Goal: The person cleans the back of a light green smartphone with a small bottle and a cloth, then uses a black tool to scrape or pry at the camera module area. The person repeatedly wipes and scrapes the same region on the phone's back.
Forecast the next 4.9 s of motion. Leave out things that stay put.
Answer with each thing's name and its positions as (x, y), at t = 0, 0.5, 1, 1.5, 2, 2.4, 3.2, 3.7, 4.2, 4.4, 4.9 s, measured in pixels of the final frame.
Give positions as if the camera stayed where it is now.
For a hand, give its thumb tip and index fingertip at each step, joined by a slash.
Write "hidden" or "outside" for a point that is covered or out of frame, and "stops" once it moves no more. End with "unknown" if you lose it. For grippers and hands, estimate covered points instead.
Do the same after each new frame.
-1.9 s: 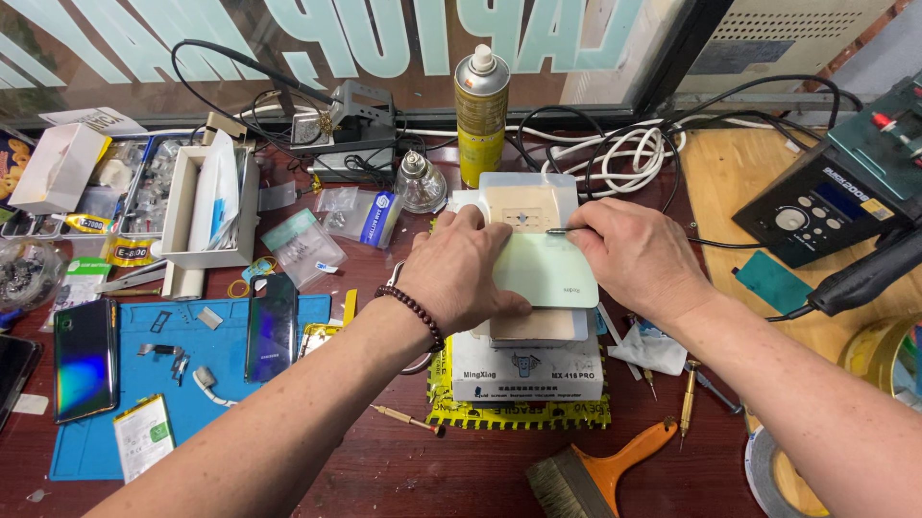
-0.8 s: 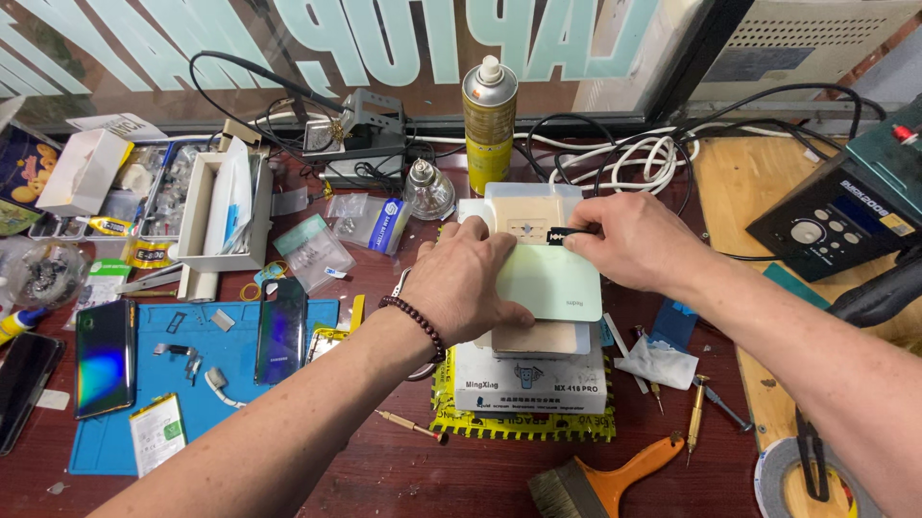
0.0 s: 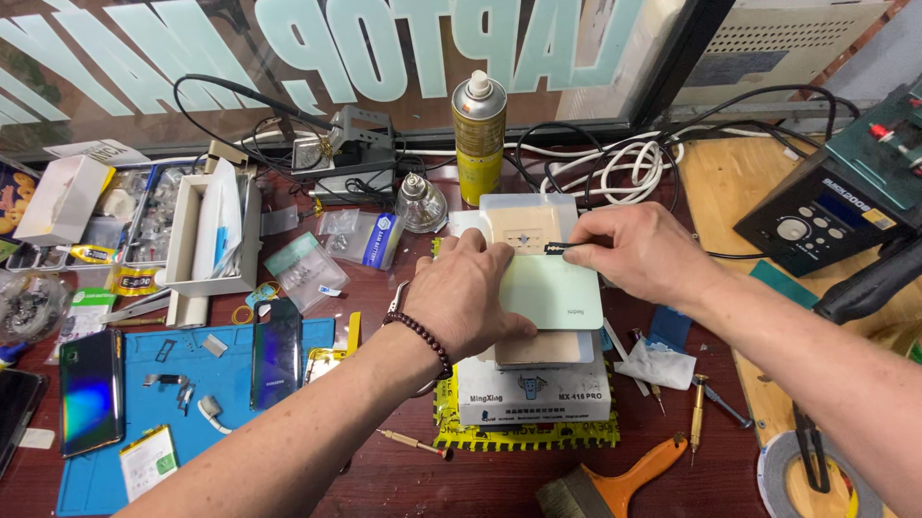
small translucent squeeze bottle: hidden hidden (619, 272) (619, 272) (615, 263) (635, 252) (634, 257) (639, 256) (663, 225) (641, 239) (624, 275)
right hand: (575, 260)/(580, 252) (569, 261)/(578, 255) (563, 254)/(573, 251) (587, 239)/(579, 234) (618, 282)/(635, 240) (627, 277)/(626, 233) (625, 272)/(618, 234) (625, 270)/(624, 237) (651, 234)/(643, 204) (630, 245)/(635, 222) (657, 257)/(670, 220)

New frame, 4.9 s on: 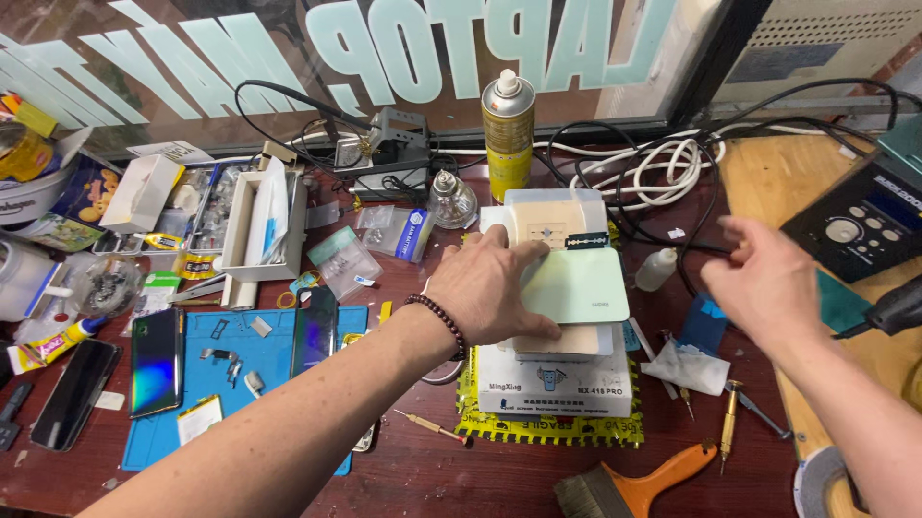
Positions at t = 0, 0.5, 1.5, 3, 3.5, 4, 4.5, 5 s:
left hand: (554, 339)/(544, 249) (550, 340)/(545, 250) (554, 342)/(530, 263) (551, 339)/(527, 260) (554, 339)/(530, 264) (515, 273)/(480, 213) (427, 282)/(422, 260) (412, 222)/(428, 224)
right hand: (694, 259)/(710, 221) (592, 251)/(588, 235) (594, 254)/(600, 245) (588, 251)/(589, 242) (589, 253)/(585, 246) (591, 255)/(582, 232) (622, 214)/(617, 211) (606, 180)/(597, 169)

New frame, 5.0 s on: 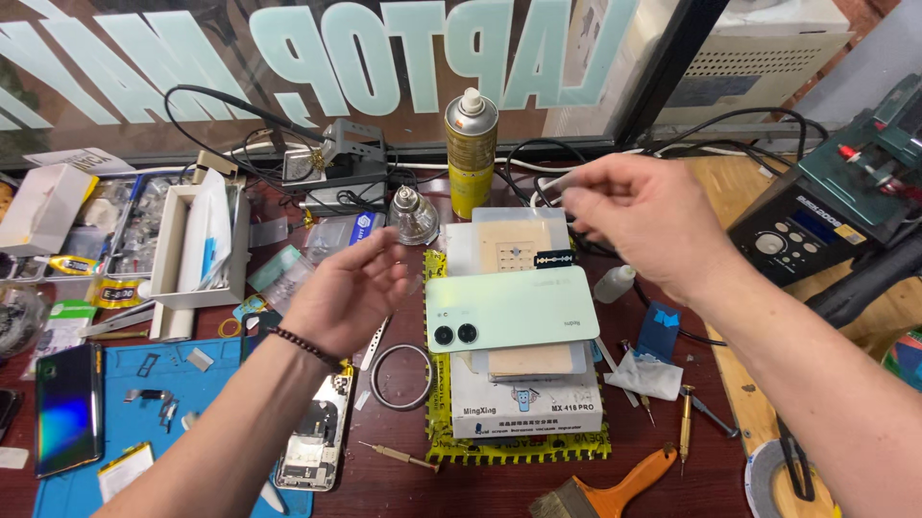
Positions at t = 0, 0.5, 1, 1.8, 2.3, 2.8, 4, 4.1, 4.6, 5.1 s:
thin clear plastic pry sheet: (556, 184) (608, 147) (557, 254) (574, 231) (526, 222) hidden hidden hidden hidden hidden
left hand: (372, 239)/(389, 241) (523, 216)/(511, 198) (540, 258)/(535, 250) (517, 266)/(503, 235) (473, 292)/(429, 261) (494, 318)/(456, 279) (492, 317)/(454, 283) (494, 315)/(457, 279) (497, 317)/(456, 277) (490, 319)/(452, 284)
right hand: (569, 198)/(559, 188) (605, 150)/(605, 148) (567, 264)/(565, 259) (589, 236)/(588, 229) (530, 229)/(523, 218) (551, 264)/(549, 249) (568, 261)/(554, 255) (566, 263)/(556, 254) (562, 269)/(556, 254) (650, 373)/(645, 356)

